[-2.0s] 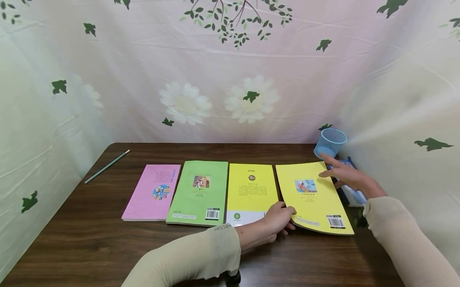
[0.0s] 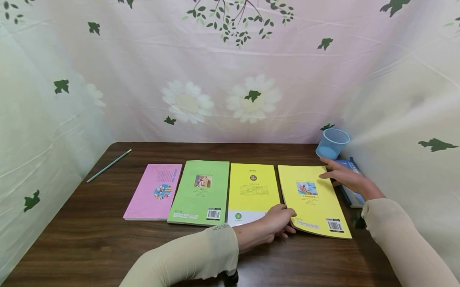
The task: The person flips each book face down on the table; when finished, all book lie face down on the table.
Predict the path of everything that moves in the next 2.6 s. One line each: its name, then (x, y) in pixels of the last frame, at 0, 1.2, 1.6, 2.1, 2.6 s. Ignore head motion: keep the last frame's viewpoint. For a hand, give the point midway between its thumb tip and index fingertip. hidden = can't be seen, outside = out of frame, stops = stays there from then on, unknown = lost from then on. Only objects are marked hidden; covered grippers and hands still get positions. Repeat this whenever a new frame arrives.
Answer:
left hand: (300, 214) (296, 217) (301, 224) stops

